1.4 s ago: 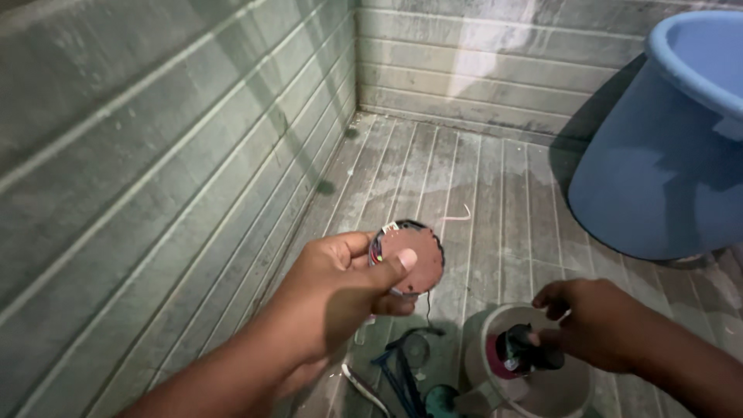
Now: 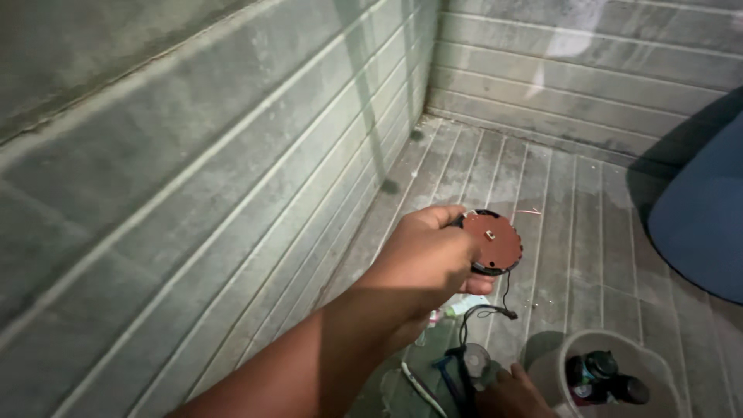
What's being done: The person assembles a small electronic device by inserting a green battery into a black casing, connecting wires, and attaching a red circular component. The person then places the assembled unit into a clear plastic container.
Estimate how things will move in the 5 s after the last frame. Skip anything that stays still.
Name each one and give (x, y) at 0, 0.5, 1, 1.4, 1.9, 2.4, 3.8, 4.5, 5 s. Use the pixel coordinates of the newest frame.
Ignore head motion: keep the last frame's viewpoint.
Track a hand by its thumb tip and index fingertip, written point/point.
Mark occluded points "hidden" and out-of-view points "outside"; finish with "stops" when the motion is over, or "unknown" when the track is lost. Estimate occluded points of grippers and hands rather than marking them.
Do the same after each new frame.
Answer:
black round casing with red disc and wires: (488, 242) (499, 257) (535, 284) (509, 278) (500, 293) (505, 288) (494, 265) (511, 274) (512, 279)
black round cover with centre slot: hidden hidden hidden hidden hidden hidden (513, 351) (557, 289) (543, 273)
left hand: (470, 251)/(474, 219) (475, 260)/(498, 235) (496, 280)/(548, 274) (485, 257)/(534, 268) (500, 276)/(512, 274) (501, 269)/(504, 264) (496, 255)/(492, 246) (479, 212)/(509, 250) (470, 202)/(518, 243)
right hand: (486, 402)/(493, 403) (478, 366)/(477, 348) (475, 360)/(480, 353) (492, 364)/(502, 357) (477, 370)/(475, 365) (482, 388)/(487, 372) (536, 408)/(510, 366) (587, 343)/(587, 285) (572, 324)/(573, 266)

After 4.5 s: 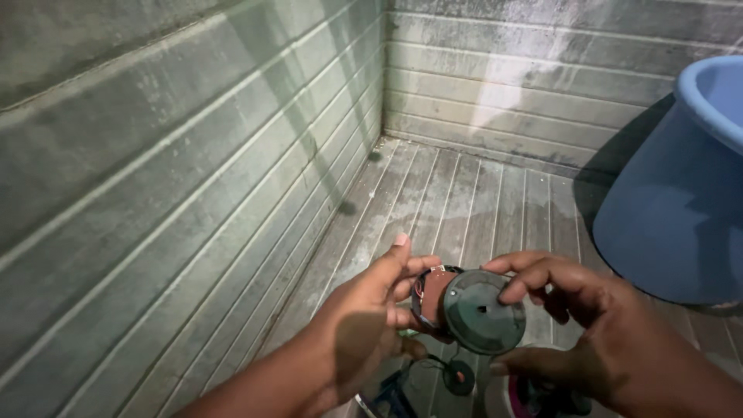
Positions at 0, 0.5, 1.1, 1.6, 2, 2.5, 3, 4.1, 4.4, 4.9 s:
black round casing with red disc and wires: (437, 300) (434, 305) (438, 303) (443, 304) (451, 306) (452, 292) (433, 285) (424, 285) (432, 282) (434, 288)
black round cover with centre slot: (483, 311) (469, 296) (488, 295) (471, 295) (470, 300) (546, 218) (512, 251) (490, 286) (498, 272) (510, 277)
left hand: (399, 240)/(439, 274) (385, 232)/(445, 267) (384, 235)/(442, 269) (384, 237)/(441, 264) (392, 236)/(447, 265) (376, 234)/(431, 262) (371, 227)/(415, 256) (404, 237)/(434, 268) (426, 282)/(419, 237) (432, 297)/(426, 252)
right hand: (511, 365)/(510, 305) (496, 347)/(494, 287) (511, 347)/(510, 253) (458, 354)/(485, 252) (445, 354)/(488, 254) (591, 230)/(559, 215) (567, 242)/(501, 249) (522, 294)/(506, 271) (560, 255)/(517, 271) (567, 252)/(505, 268)

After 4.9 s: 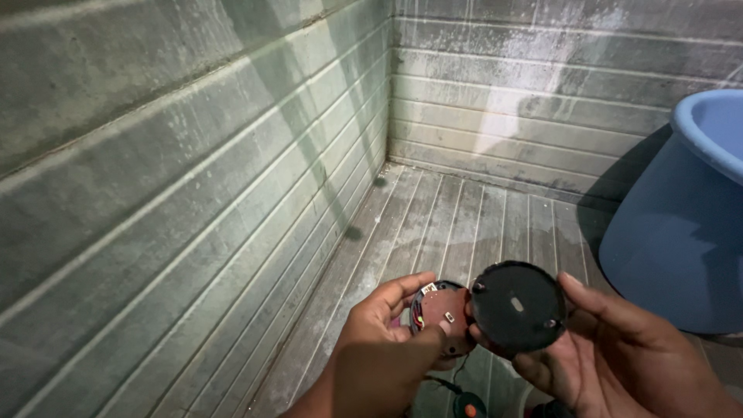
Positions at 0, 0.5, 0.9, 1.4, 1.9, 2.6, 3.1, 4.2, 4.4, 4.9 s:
black round casing with red disc and wires: (443, 318) (438, 318) (437, 317) (437, 324) (440, 322) (442, 328) (457, 332) stops
black round cover with centre slot: (518, 307) (498, 314) (547, 329) (539, 331) (552, 327) (538, 327) (513, 322) (500, 337) (500, 337) (491, 336)
left hand: (442, 328)/(434, 282) (449, 339)/(439, 283) (440, 333)/(429, 286) (436, 332)/(427, 289) (438, 331)/(427, 290) (446, 338)/(435, 292) (458, 344)/(449, 294) (472, 356)/(453, 303) (470, 359)/(453, 303) (472, 351)/(466, 300)
right hand: (573, 283)/(512, 297) (529, 301)/(504, 304) (551, 304)/(500, 314) (574, 296)/(511, 290) (573, 341)/(521, 287) (540, 371)/(519, 279) (522, 366)/(503, 277) (516, 382)/(494, 293) (513, 385)/(487, 296) (502, 386)/(483, 296)

